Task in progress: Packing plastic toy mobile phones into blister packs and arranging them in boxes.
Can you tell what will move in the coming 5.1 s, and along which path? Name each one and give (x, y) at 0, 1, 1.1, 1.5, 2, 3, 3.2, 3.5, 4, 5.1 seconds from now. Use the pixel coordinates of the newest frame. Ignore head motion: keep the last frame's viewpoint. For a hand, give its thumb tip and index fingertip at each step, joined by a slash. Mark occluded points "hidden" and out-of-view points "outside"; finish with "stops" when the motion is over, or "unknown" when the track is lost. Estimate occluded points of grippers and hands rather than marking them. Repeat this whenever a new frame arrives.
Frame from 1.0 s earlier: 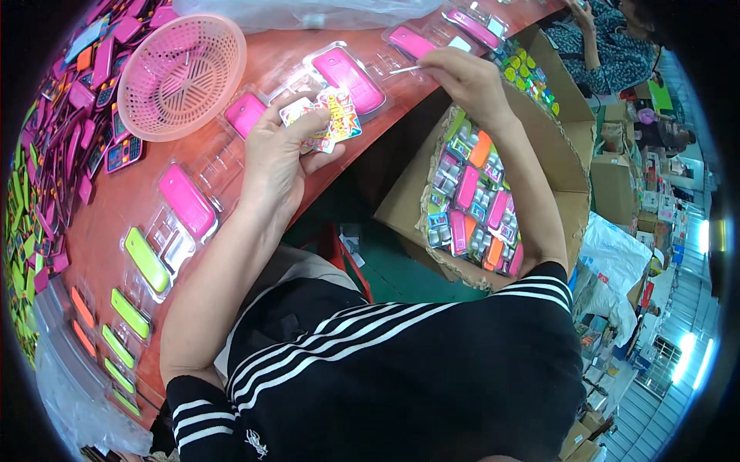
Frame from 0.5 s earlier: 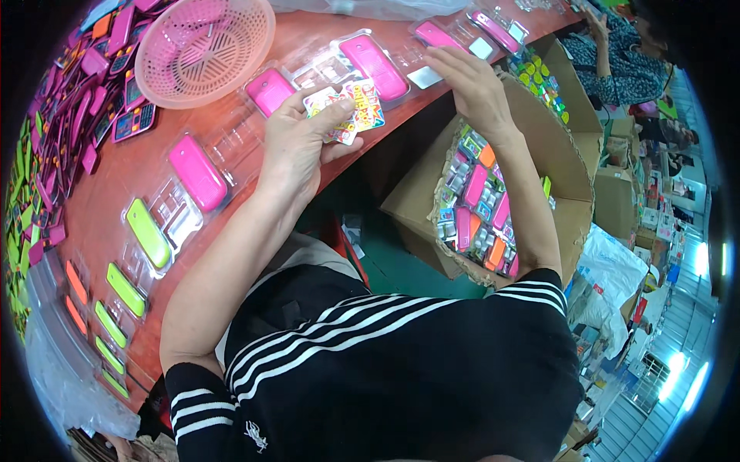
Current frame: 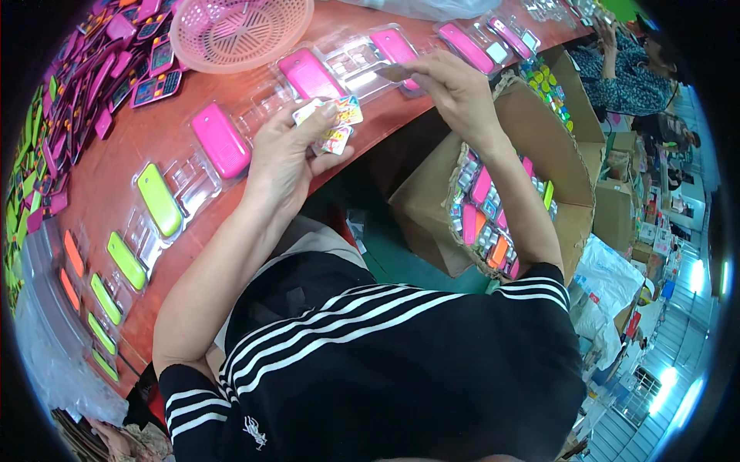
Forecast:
stack of colorful printed cards: (331, 121) (262, 213) (248, 221) (232, 218) (213, 233) (207, 237) (199, 255) (188, 269) (179, 269) (150, 318)
small printed card with white back: (394, 73) (374, 81) (372, 81) (363, 85) stops
small printed card with white back: hidden (301, 131) (285, 123) (265, 136) stops
small printed card with white back: hidden hidden hidden hidden hidden (240, 181) (234, 156) (217, 172) (192, 197) (192, 197)
left hand: (332, 105)/(331, 105) (269, 195)/(275, 177) (248, 204)/(256, 185) (236, 220)/(235, 184) (213, 217)/(221, 193) (193, 230)/(193, 207) (194, 246)/(198, 219) (187, 256)/(191, 237) (180, 257)/(181, 235) (144, 311)/(148, 287)
right hand: (414, 78)/(404, 64) (320, 128)/(312, 115) (311, 118)/(301, 111) (293, 128)/(276, 124) (242, 199)/(242, 183) (251, 181)/(251, 168) (252, 151)/(237, 141) (221, 170)/(210, 171) (190, 216)/(166, 211) (151, 272)/(139, 261)

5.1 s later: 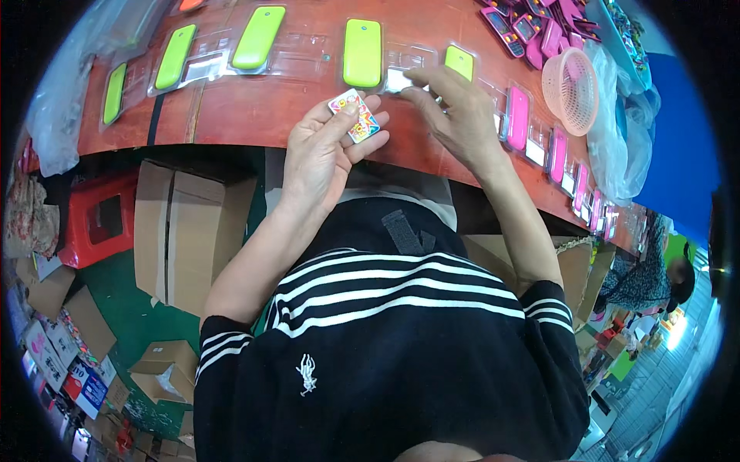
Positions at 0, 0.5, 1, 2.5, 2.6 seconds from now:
stack of colorful printed cards: (355, 115) (327, 65) (286, 59) (322, 60) (322, 60)
small printed card with white back: (399, 80) (408, 82) (418, 84) stops
left hand: (349, 101)/(362, 94) (292, 104)/(325, 102) (271, 137)/(293, 131) (348, 95)/(353, 93) (347, 97)/(352, 95)
right hand: (408, 99)/(409, 79) (357, 74)/(346, 60) (322, 70)/(305, 60) (450, 136)/(443, 120) (446, 142)/(439, 126)

